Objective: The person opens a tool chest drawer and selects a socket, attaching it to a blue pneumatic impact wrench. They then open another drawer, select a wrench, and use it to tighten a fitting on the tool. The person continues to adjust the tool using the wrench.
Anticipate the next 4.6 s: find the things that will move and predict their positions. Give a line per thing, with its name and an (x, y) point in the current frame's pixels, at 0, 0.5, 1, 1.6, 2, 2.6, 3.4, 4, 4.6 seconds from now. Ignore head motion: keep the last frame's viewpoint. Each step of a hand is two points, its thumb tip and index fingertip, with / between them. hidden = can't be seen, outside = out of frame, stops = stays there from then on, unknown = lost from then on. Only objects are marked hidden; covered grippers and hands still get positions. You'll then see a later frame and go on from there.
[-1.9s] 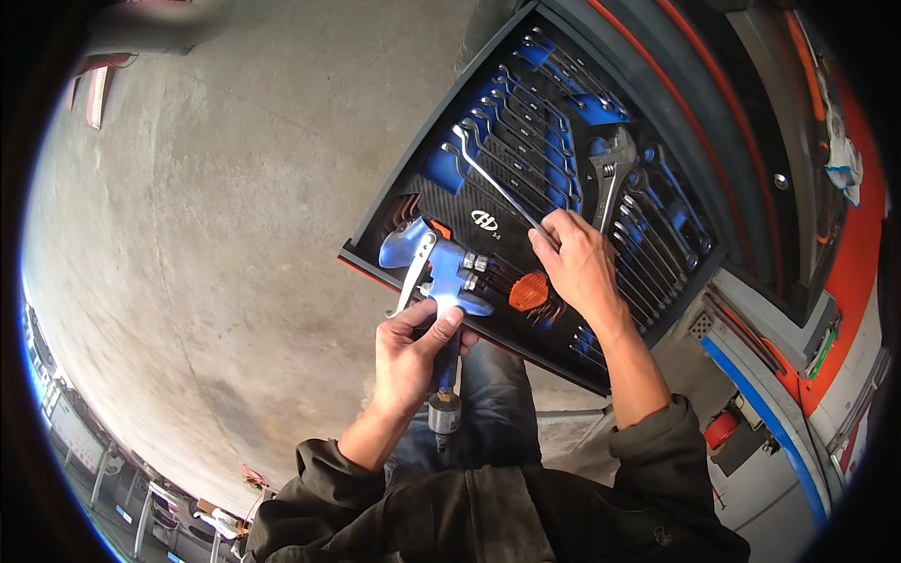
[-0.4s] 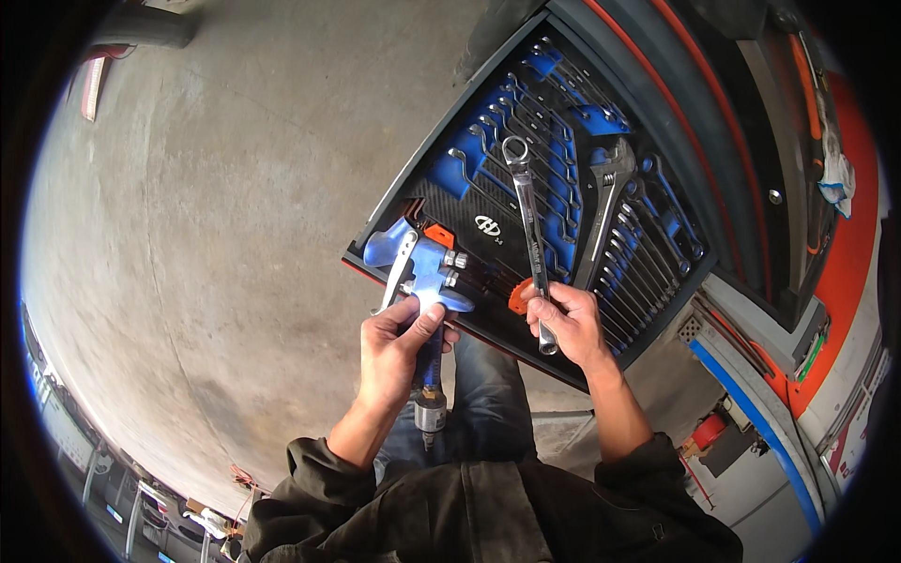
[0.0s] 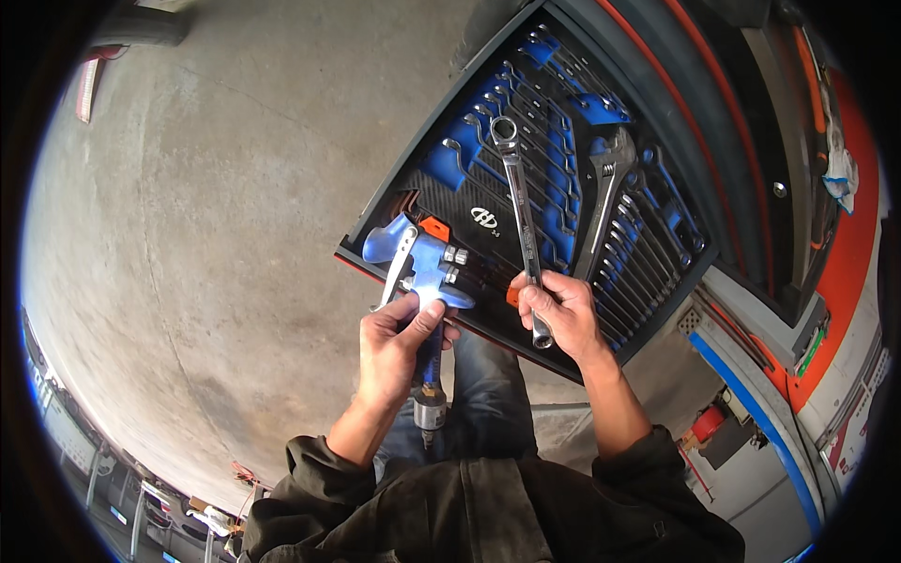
blue pneumatic spray gun: (428, 283) (429, 285) (427, 287) (418, 281) (426, 280) (433, 281) (421, 277) (469, 282) (523, 307)
long offset ring wrench: (524, 228) (520, 222) (515, 222) (509, 200) (507, 183) (506, 185) (513, 189) stops
silver combination wrench: hidden hidden hidden hidden hidden hidden (641, 260) (641, 260) (653, 287)
left hand: (440, 301)/(448, 311) (437, 303)/(448, 309) (435, 304)/(446, 307) (425, 300)/(436, 300) (434, 298)/(444, 301) (444, 299)/(454, 303) (417, 287)/(433, 302) (470, 295)/(477, 307) (527, 321)/(527, 336)
right hand: (523, 289)/(512, 288) (517, 281)/(505, 281) (514, 282)/(502, 281) (529, 252)/(531, 243) (543, 226)/(547, 216) (538, 224)/(548, 217) (626, 256)/(629, 251) (611, 268)/(618, 263) (631, 284)/(623, 276)

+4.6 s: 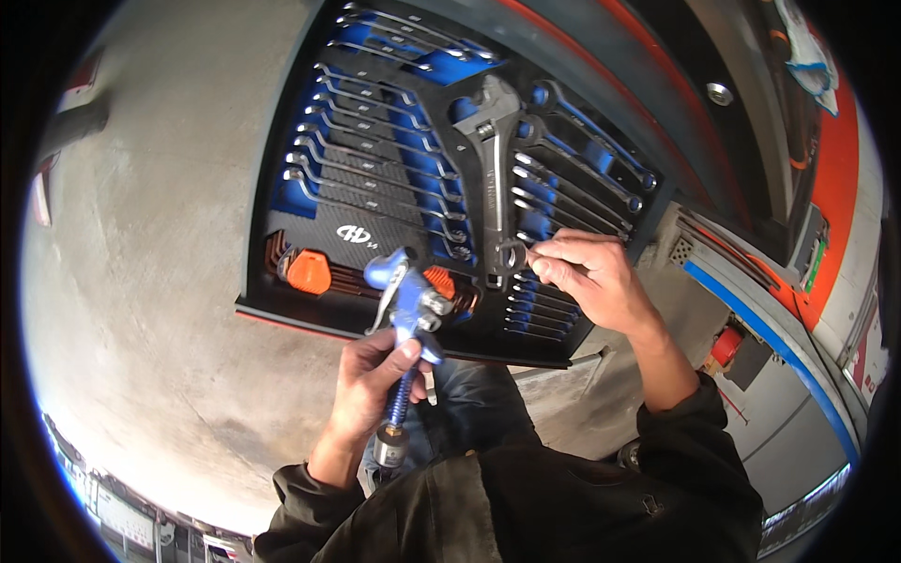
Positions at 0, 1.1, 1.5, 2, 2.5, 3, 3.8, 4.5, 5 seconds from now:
blue pneumatic spray gun: (410, 321) (399, 350) (372, 343) (380, 341) (374, 362) (399, 441) outside outside (332, 555)
silver combination wrench: (570, 262) (547, 285) (570, 253) (564, 241) (571, 228) (571, 228) hidden hidden hidden
silver combination wrench: hidden hidden hidden (567, 249) (567, 249) (578, 255) outside hidden (630, 279)
left hand: (411, 339)/(427, 348) (389, 382)/(413, 378) (362, 370)/(385, 367) (373, 372)/(392, 363) (369, 401)/(387, 391) (400, 486)/(420, 462) outside outside outside/(359, 546)
right hand: (537, 264)/(529, 256) (501, 307)/(497, 291) (566, 258)/(569, 249) (537, 234)/(541, 225) (568, 262)/(570, 252) (540, 242)/(545, 241) outside outside (619, 248)/(615, 239)

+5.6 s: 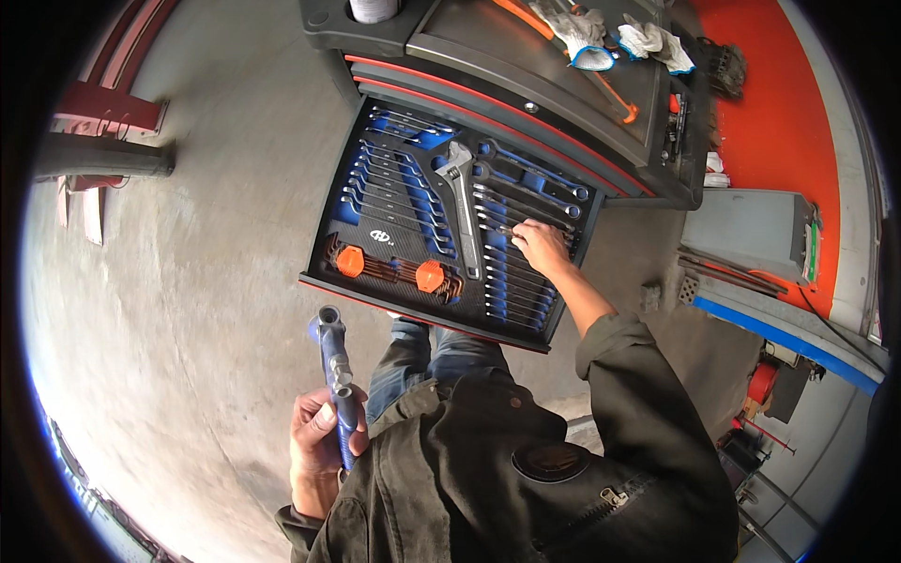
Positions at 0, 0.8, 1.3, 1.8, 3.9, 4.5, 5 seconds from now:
blue pneumatic spray gun: (338, 374) (350, 395) (352, 399) (367, 385) (351, 399) (341, 383) (373, 399)
silver combination wrench: (528, 248) (528, 248) (527, 244) (514, 323) (484, 460) (648, 389) (520, 322)
left hand: (323, 408)/(360, 399) (338, 429)/(370, 417) (344, 433)/(372, 422) (359, 414)/(388, 403) (341, 435)/(376, 423) (342, 412)/(372, 419) (382, 435)/(404, 437)
right hand: (514, 240)/(515, 234) (507, 253)/(508, 249) (502, 249)/(507, 248) (489, 302)/(490, 297) (420, 421)/(425, 394) (822, 248)/(752, 348) (710, 193)/(648, 251)

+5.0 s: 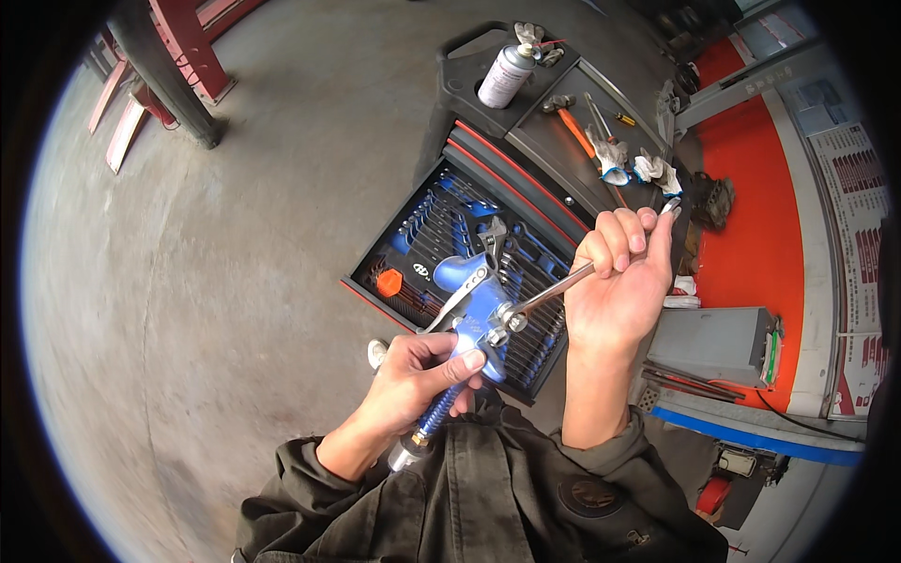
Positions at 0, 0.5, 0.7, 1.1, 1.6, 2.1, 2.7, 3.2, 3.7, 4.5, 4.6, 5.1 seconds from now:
blue pneumatic spray gun: (474, 327) (495, 316) (505, 321) (501, 316) (488, 311) (498, 317) (499, 319) (478, 310) (402, 306) (411, 338) stops
silver combination wrench: (594, 266) (615, 269) (624, 275) (618, 276) (600, 256) (616, 262) (622, 271) (615, 273) (585, 322) (527, 325) stops
left hand: (479, 352)/(480, 371) (510, 364)/(482, 374) (518, 371)/(481, 369) (514, 368)/(488, 370) (497, 342)/(495, 360) (516, 356)/(485, 368) (513, 361)/(482, 366) (494, 348)/(478, 363) (405, 329)/(411, 342) (425, 358)/(420, 375) (423, 359)/(418, 376) (420, 363)/(415, 380)
right hand: (671, 216)/(650, 226) (683, 220)/(667, 241) (690, 227)/(673, 252) (682, 232)/(669, 249) (676, 210)/(654, 224) (686, 215)/(662, 239) (698, 225)/(671, 251) (683, 217)/(659, 246) (581, 293)/(568, 300) (510, 319)/(513, 317) (509, 320)/(511, 317) (527, 330)/(525, 328)

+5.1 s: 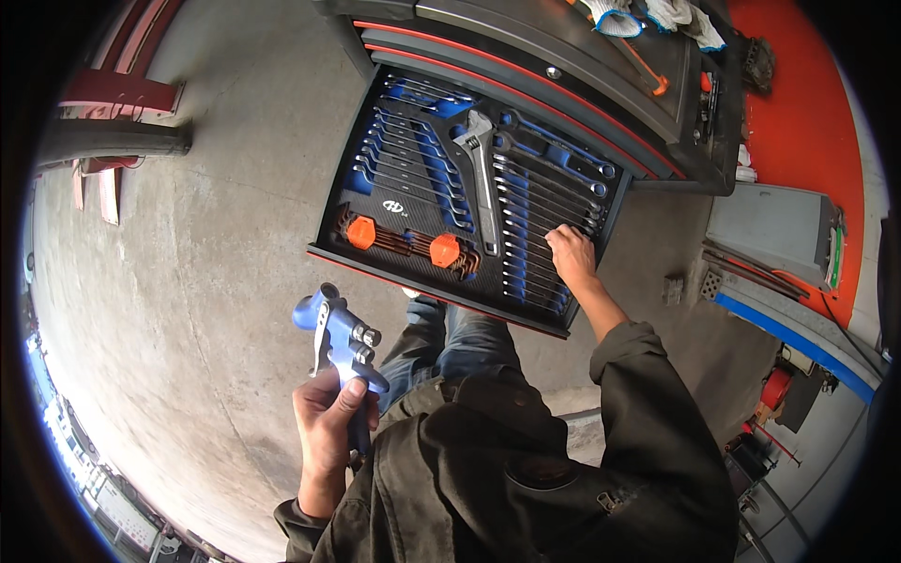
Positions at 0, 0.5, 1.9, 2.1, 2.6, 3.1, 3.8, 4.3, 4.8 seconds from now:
blue pneumatic spray gun: (345, 349) (351, 343) (382, 405) (360, 411) (344, 406) (357, 412) (389, 417) (377, 428) (368, 452)
silver combination wrench: (543, 241) (545, 243) (570, 369) (543, 408) (503, 418) (518, 350) (524, 388) (488, 422) (504, 459)
left hand: (359, 376)/(370, 385) (367, 375)/(376, 385) (384, 453)/(399, 449) (358, 461)/(385, 460) (333, 462)/(378, 449) (368, 469)/(392, 460) (419, 479)/(413, 460) (415, 489)/(389, 482) (407, 507)/(363, 489)
right hand: (551, 240)/(548, 238) (524, 241)/(524, 239) (466, 416)/(455, 407) (428, 444)/(433, 433) (392, 452)/(418, 432) (457, 377)/(503, 359) (450, 415)/(511, 398) (422, 434)/(449, 422) (430, 470)/(406, 438)

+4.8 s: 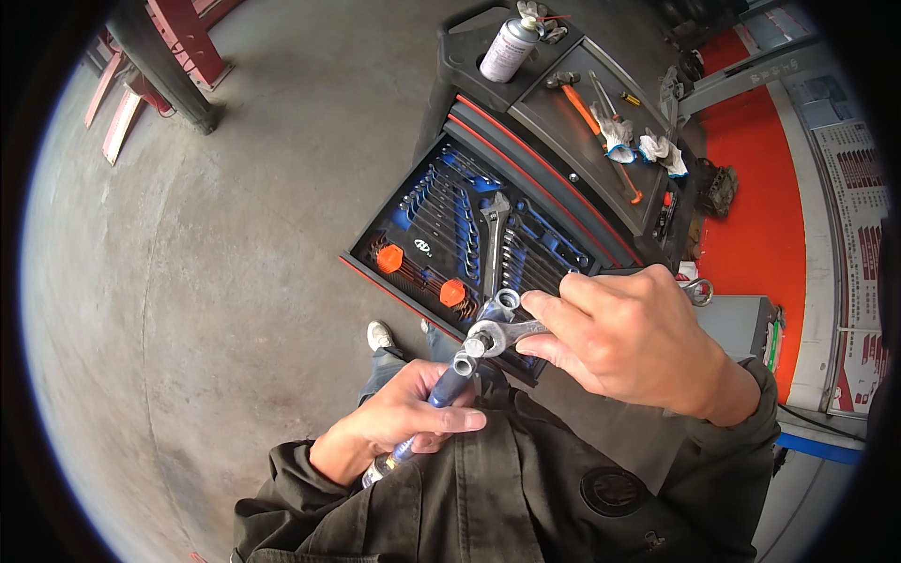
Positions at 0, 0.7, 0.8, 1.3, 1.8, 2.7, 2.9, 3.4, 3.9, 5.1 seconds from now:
blue pneumatic spray gun: (462, 366) (466, 368) (466, 369) (469, 384) (465, 383) (427, 322) (408, 344) (399, 356) (430, 348) (457, 337)
silver combination wrench: (594, 317) (588, 337) (584, 339) (570, 359) (558, 362) (594, 297) (604, 306) (613, 308) (553, 270) (575, 273)
left hand: (485, 419)/(437, 413) (492, 428)/(470, 426) (491, 427)/(471, 424) (492, 435)/(471, 432) (487, 431)/(468, 430) (434, 378)/(415, 367) (426, 369)/(415, 345) (424, 379)/(415, 349) (442, 391)/(433, 374) (456, 378)/(460, 378)
right hand: (537, 350)/(543, 307) (533, 362)/(546, 326) (528, 364)/(550, 332) (511, 377)/(560, 366) (505, 375)/(550, 367) (561, 310)/(567, 299) (562, 331)/(577, 310) (548, 366)/(588, 337) (513, 331)/(548, 300) (536, 322)/(569, 301)

